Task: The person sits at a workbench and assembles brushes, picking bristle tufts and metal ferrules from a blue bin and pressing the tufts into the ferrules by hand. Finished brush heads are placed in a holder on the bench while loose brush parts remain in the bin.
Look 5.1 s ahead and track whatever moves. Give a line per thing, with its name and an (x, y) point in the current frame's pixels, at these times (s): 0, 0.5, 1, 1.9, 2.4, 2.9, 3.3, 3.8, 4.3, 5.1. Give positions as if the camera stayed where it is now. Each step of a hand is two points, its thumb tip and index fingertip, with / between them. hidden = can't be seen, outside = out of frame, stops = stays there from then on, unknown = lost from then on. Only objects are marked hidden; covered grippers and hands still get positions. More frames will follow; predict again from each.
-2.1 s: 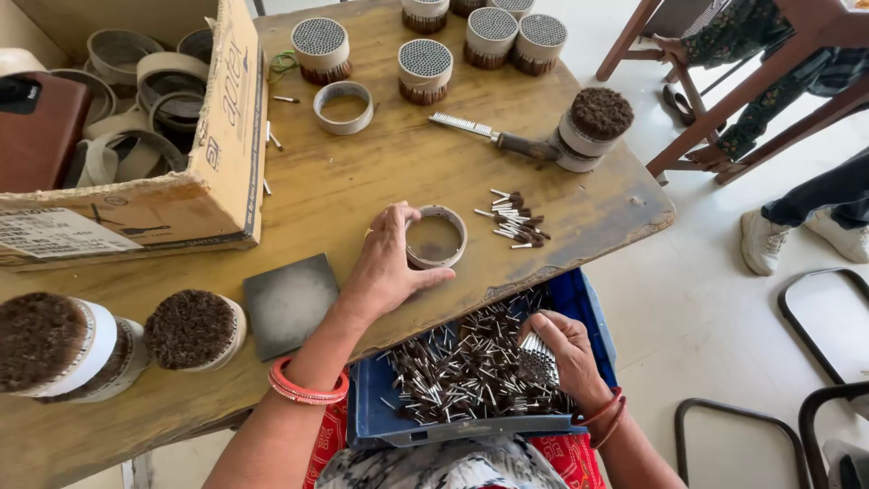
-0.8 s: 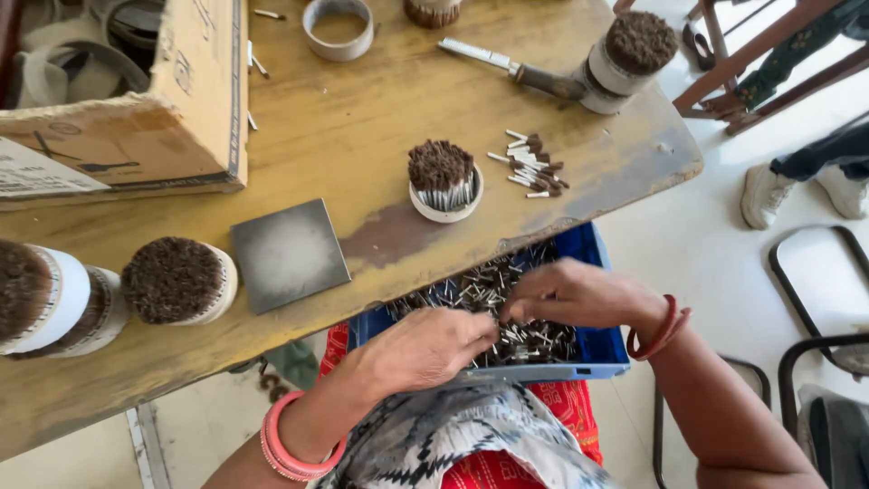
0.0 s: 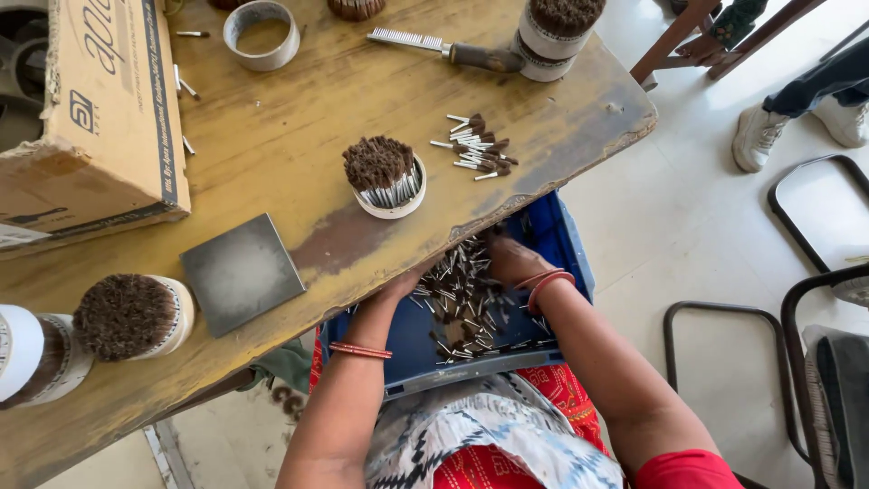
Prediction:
bundle of brown brush tufts with metal ferrules: hidden hidden (463, 258) (460, 275) (488, 260) (494, 262) (494, 275) (476, 261) (483, 263) (470, 265)
left hand: (435, 252)/(417, 224) (465, 319)/(454, 239) (461, 281)/(447, 255) (448, 270)/(460, 284) unknown
right hand: (493, 266)/(489, 251) (458, 272)/(463, 223) (469, 282)/(473, 258) (483, 273)/(479, 264) (487, 279)/(481, 269) (488, 283)/(488, 263) (509, 260)/(502, 246) (479, 268)/(468, 261) (480, 273)/(482, 238) (474, 277)/(466, 254)

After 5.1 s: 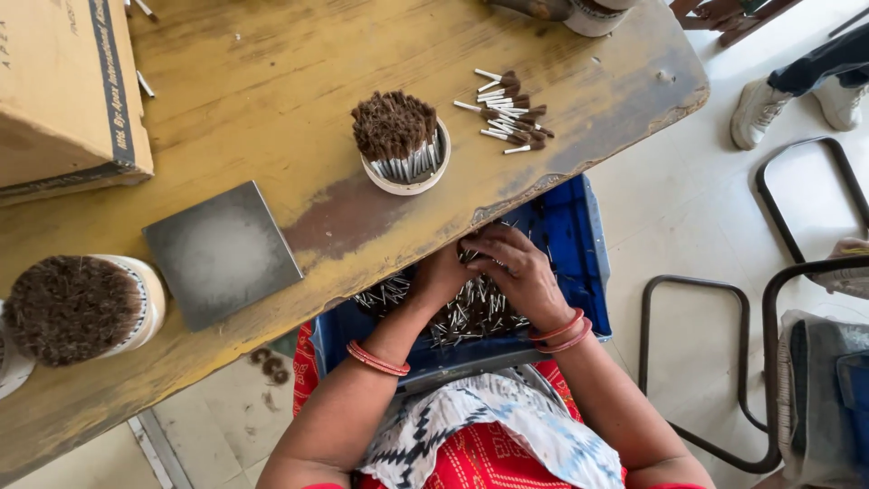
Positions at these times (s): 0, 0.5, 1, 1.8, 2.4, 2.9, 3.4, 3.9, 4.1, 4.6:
bundle of brown brush tufts with metal ferrules: (472, 250) (473, 267) (467, 265) (471, 254) (471, 246) (475, 244) (464, 270) (464, 245) (468, 252) (464, 237)
left hand: (485, 260)/(474, 223) (475, 244)/(478, 232) (474, 237)/(480, 235) (464, 232)/(481, 235) (480, 255)/(469, 227) (482, 260)/(481, 231) (471, 242)/(478, 232) (472, 250)/(466, 226) (477, 243)/(474, 223) (469, 244)/(470, 218)
right hand: (479, 266)/(473, 241) (484, 258)/(482, 243) (491, 259)/(484, 242) (476, 280)/(470, 259) (494, 259)/(486, 246) (481, 267)/(471, 242) (462, 289)/(473, 233) (476, 266)/(467, 243) (490, 253)/(485, 239) (472, 271)/(461, 255)

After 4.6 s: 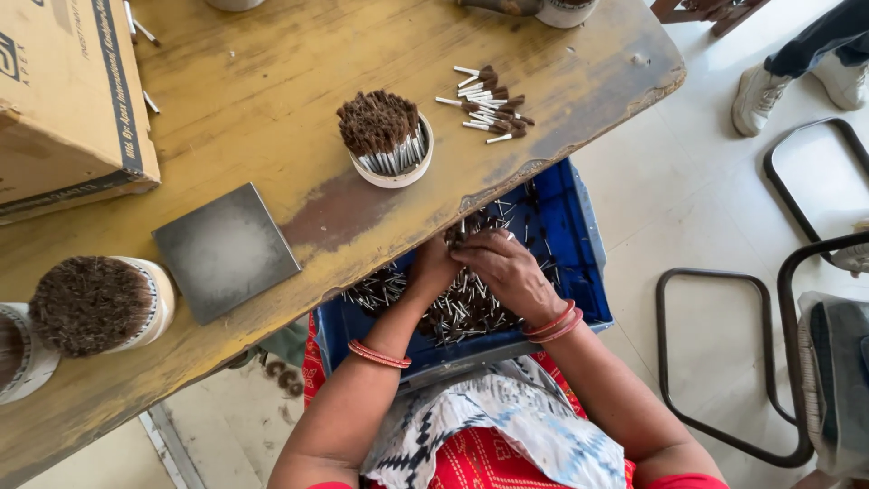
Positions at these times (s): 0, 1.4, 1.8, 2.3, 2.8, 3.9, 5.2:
bundle of brown brush tufts with metal ferrules: (462, 236) (465, 249) (470, 260) (462, 249) (462, 258) (471, 257) (453, 260)
left hand: (469, 244)/(468, 219) (487, 258)/(492, 241) (494, 276)/(497, 245) (475, 264)/(473, 238) (474, 249)/(479, 237) (490, 272)/(492, 250) (470, 244)/(466, 233)
right hand: (469, 266)/(457, 251) (509, 246)/(494, 247) (494, 259)/(484, 235) (469, 288)/(465, 261) (494, 274)/(491, 260) (485, 275)/(490, 234) (460, 359)/(461, 327)

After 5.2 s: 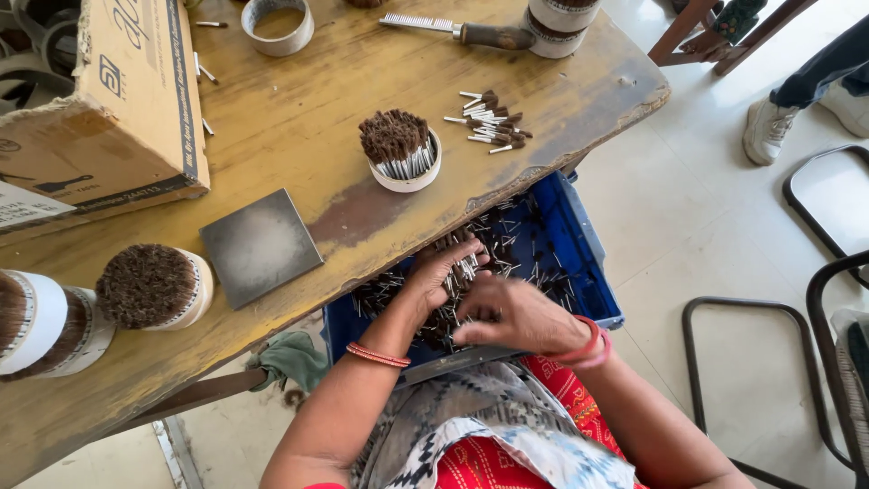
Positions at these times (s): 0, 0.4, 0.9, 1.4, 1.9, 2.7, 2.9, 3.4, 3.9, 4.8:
bundle of brown brush tufts with metal ferrules: (459, 261) (489, 267) (473, 263) (483, 244) (481, 250) (484, 246) (473, 244) (481, 258) (482, 259) (473, 259)
blue plastic bin of brush parts: (468, 283) (500, 301) (486, 281) stops
left hand: (473, 244)/(470, 236) (509, 267)/(506, 256) (502, 273)/(505, 257) (498, 271)/(488, 238) (500, 268)/(493, 247) (488, 259)/(484, 237) (489, 250)/(484, 240) (502, 275)/(504, 252) (501, 270)/(498, 242) (491, 260)/(490, 247)
right hand: (466, 340)/(466, 312) (504, 393)/(506, 388) (475, 312)/(460, 241) (497, 267)/(494, 243) (494, 270)/(486, 255) (490, 276)/(482, 255) (492, 281)/(484, 260) (480, 299)/(479, 236) (498, 264)/(493, 250) (491, 289)/(529, 208)

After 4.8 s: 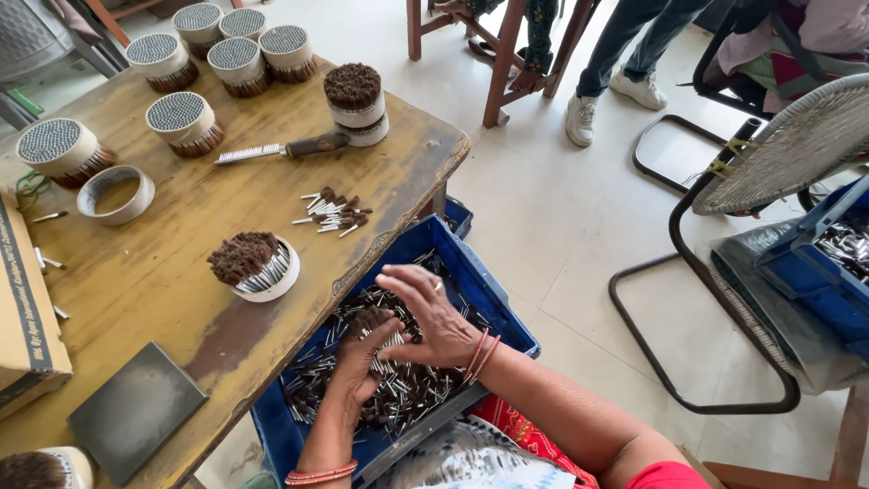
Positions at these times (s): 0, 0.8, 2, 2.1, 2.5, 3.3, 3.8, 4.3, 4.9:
bundle of brown brush tufts with metal ferrules: (376, 330) (353, 325) (376, 310) (367, 308) (365, 313) (384, 322) (364, 322) (379, 319) (378, 329)
left hand: (392, 325)/(390, 313) (365, 310)/(366, 304) (401, 317)/(386, 301) (393, 309)/(383, 298) (393, 309)/(389, 300) (400, 320)/(403, 307) (386, 314)/(386, 306) (402, 323)/(390, 312) (408, 337)/(410, 314)
right hand: (381, 355)/(384, 274) (389, 367)/(363, 364) (387, 327)/(383, 310) (388, 332)/(384, 320) (389, 328)/(384, 317) (406, 310)/(404, 304) (390, 329)/(383, 321) (390, 339)/(377, 328) (381, 371)/(361, 307)

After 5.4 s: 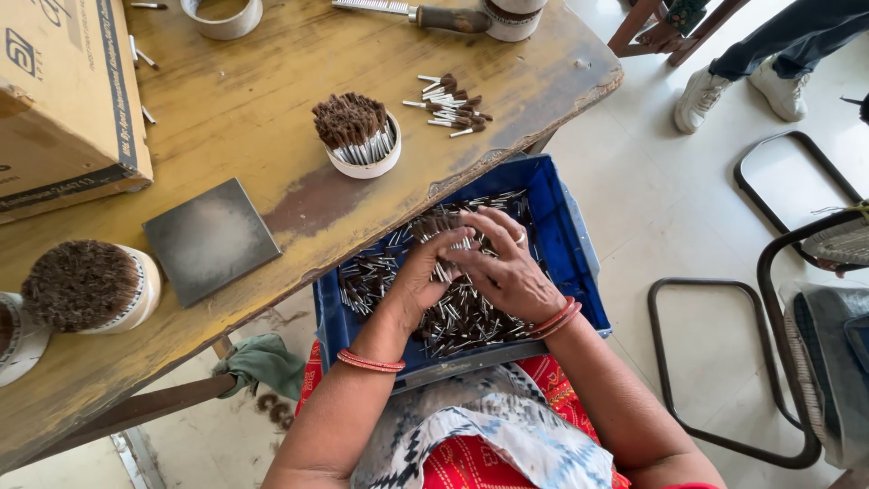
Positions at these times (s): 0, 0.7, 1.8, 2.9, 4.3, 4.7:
bundle of brown brush tufts with metal ferrules: (444, 239) (447, 234) (447, 237) (443, 238) (469, 239) (471, 244)
left hand: (454, 235)/(462, 228) (471, 239)/(469, 221) (462, 243)/(467, 232) (458, 231)/(467, 229) (485, 259)/(480, 214) (485, 264)/(470, 197)
right hand: (465, 276)/(445, 249) (480, 256)/(479, 234) (458, 276)/(465, 228) (480, 269)/(471, 260) (508, 217)/(498, 218) (476, 245)/(476, 224)

